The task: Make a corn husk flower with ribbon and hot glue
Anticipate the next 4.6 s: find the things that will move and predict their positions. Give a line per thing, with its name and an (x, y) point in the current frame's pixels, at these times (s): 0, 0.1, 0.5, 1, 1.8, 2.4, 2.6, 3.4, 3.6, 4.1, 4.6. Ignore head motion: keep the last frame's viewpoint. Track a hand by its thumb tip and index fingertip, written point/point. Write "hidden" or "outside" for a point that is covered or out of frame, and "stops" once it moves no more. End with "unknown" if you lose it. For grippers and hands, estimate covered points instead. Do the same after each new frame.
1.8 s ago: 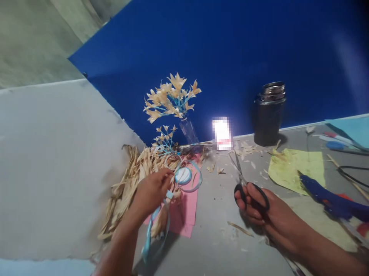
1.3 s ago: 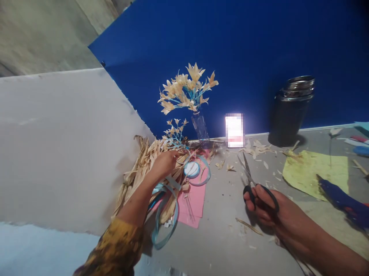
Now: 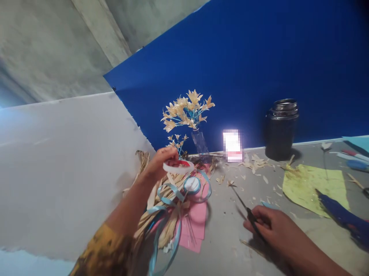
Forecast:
black-handled scissors: (250, 215) (248, 216) (250, 214) (252, 214) (252, 214) (249, 213) (247, 210) (254, 206) (257, 208) (250, 214) (250, 219)
white tape roll: (178, 166) (195, 183) (218, 178) (230, 193) (226, 193) (207, 182) (209, 178) (211, 178) (212, 181) (224, 193) (224, 194)
left hand: (183, 150)/(176, 162) (191, 162)/(187, 172) (222, 191)/(220, 197) (232, 203)/(232, 210) (232, 205)/(233, 215) (216, 191)/(220, 191) (217, 192)/(220, 195) (214, 186)/(208, 170) (216, 190)/(212, 175) (229, 203)/(222, 188) (229, 205)/(212, 174)
right hand: (241, 223)/(256, 232) (248, 225)/(252, 223) (265, 224)/(263, 225) (258, 198)/(254, 193) (265, 205)/(269, 216) (261, 221)/(256, 218) (260, 218)/(257, 217) (254, 208)/(256, 218) (249, 217)/(249, 209) (248, 227)/(251, 214) (243, 233)/(267, 232)

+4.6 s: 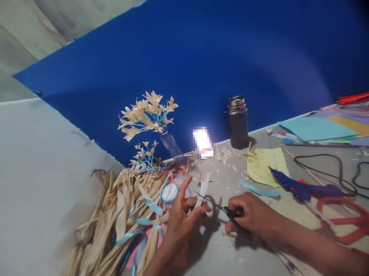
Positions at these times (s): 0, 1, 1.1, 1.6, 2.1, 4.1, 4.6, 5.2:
black-handled scissors: (227, 212) (236, 186) (236, 183) (234, 220) (219, 232) (235, 244) stops
white tape roll: (201, 195) (212, 210) (211, 209) (195, 208) stops
white tape strip: hidden hidden hidden (224, 217) (209, 203) (221, 218) (228, 221) (236, 232)
left hand: (206, 206)/(188, 177) (219, 226)/(212, 191) (216, 223)/(210, 190) (213, 202)/(220, 208) (212, 206)/(210, 220) (226, 214)/(223, 235) (227, 217)/(227, 237) (225, 217)/(222, 221)
right hand: (223, 229)/(242, 220) (225, 198)/(226, 191) (227, 194)/(229, 189) (233, 207)/(230, 211) (223, 225)/(221, 230) (231, 214)/(222, 216) (218, 211)/(226, 218) (223, 219)/(231, 228)

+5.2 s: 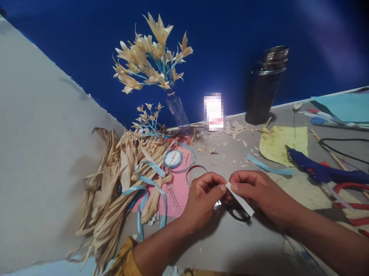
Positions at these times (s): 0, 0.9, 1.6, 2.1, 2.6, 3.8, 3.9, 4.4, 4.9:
white tape strip: (240, 199) (238, 201) (223, 182) (226, 183) (227, 185) (231, 189) (230, 189) stops
left hand: (233, 185)/(226, 188) (228, 184)/(224, 191) (224, 180)/(226, 185) (230, 182)/(228, 183) (230, 185)/(230, 189) (235, 189)/(227, 190) (233, 187)/(225, 191) (231, 191)/(230, 192) (234, 189)/(231, 192)
right hand: (228, 187)/(234, 195) (225, 188)/(231, 199) (230, 182)/(226, 187) (233, 183)/(227, 189) (233, 187)/(229, 194) (236, 188)/(235, 198) (237, 186)/(236, 196) (235, 187)/(231, 196) (234, 188)/(232, 197)

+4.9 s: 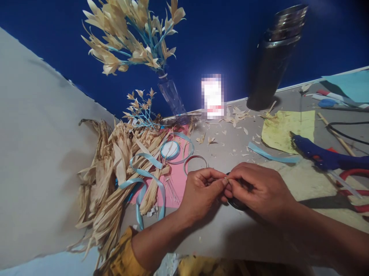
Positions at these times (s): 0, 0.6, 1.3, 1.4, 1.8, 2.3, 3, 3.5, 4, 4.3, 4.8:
white tape strip: (227, 179) (226, 179) (225, 186) (226, 187) (226, 183) (226, 185) (224, 182) (228, 179) (229, 175) (230, 173) (231, 179)
left hand: (234, 181)/(230, 184) (228, 178)/(226, 180) (227, 184)/(225, 187) (226, 184)/(225, 188) (228, 182)/(225, 186) (229, 181)/(226, 188) (226, 182)/(223, 187) (216, 167)/(220, 173) (233, 178)/(227, 185) (231, 177)/(225, 183) (234, 182)/(224, 190)
right hand: (234, 179)/(231, 188) (232, 177)/(229, 186) (231, 180)/(228, 189) (232, 179)/(228, 189) (233, 178)/(230, 190) (233, 178)/(229, 189) (226, 180)/(228, 188) (228, 171)/(232, 179) (229, 167)/(232, 176) (233, 166)/(231, 173) (229, 171)/(235, 179)

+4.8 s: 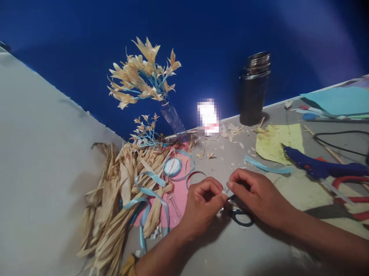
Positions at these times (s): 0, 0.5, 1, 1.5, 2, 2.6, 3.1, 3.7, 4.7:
white tape strip: (227, 192) (219, 190) (221, 192) (217, 191) (220, 201) (221, 200) (221, 199) (211, 191) (202, 185)
left hand: (228, 194)/(220, 203) (223, 191)/(216, 201) (222, 196)/(217, 205) (223, 197)/(211, 206) (226, 203)/(211, 212) (219, 206)/(212, 212) (211, 205)/(206, 209) (201, 196)/(191, 198) (200, 192)/(193, 196)
right hand: (224, 184)/(230, 192) (224, 171)/(218, 185) (221, 189)/(221, 194) (227, 171)/(225, 184) (225, 180)/(214, 176) (229, 197)/(221, 203) (227, 203)/(224, 203) (228, 189)/(228, 188) (246, 166)/(237, 166)

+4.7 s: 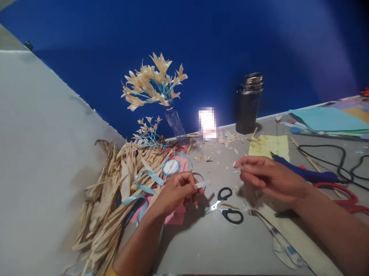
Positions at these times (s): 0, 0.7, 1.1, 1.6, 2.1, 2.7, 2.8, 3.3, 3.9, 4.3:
white tape strip: (202, 184) (210, 204) stops
small corn husk flower: (208, 159) (208, 159) (208, 158) (219, 147) (219, 154) (224, 156) (223, 156) (223, 159) (226, 162) (226, 160)
left hand: (200, 189)/(193, 193) (198, 169)/(200, 177) (203, 162)/(203, 164) (220, 155)/(210, 157) (226, 159)/(218, 160) (226, 162)/(220, 163) (226, 162)/(220, 163) (229, 164)/(226, 166) (230, 164)/(222, 168) (221, 163)/(221, 168)
right hand: (241, 167)/(234, 168) (265, 144)/(261, 143) (257, 147)/(251, 148) (247, 152)/(237, 154) (236, 161)/(228, 161) (233, 168)/(223, 164) (233, 168)/(223, 164) (232, 170)/(222, 166) (233, 171)/(224, 168) (233, 165)/(227, 174)

